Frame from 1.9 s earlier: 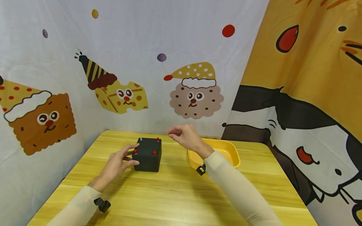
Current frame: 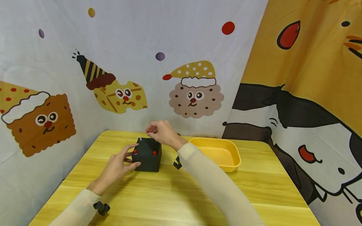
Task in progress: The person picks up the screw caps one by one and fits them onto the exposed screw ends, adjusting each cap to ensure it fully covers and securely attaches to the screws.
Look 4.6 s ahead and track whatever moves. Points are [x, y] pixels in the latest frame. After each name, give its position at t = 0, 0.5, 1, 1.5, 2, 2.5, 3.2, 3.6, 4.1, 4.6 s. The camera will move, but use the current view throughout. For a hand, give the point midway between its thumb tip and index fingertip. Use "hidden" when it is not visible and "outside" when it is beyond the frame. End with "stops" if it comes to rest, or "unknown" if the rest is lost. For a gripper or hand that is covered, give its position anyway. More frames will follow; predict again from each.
small red screw cap: [148, 133] [143, 133] [140, 135] [140, 136] [140, 137] stops
right hand: [147, 134] [142, 134] [139, 135] [139, 136] [138, 138] [139, 138] [139, 138] [140, 138] stops

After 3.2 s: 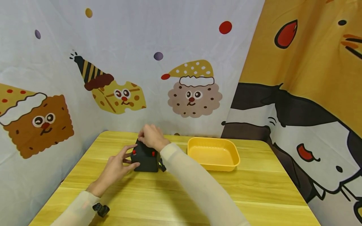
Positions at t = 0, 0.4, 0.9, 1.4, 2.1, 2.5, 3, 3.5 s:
right hand: [138, 139] [139, 138] [141, 137] [141, 137] [149, 137] [155, 139] [162, 143] [171, 146]

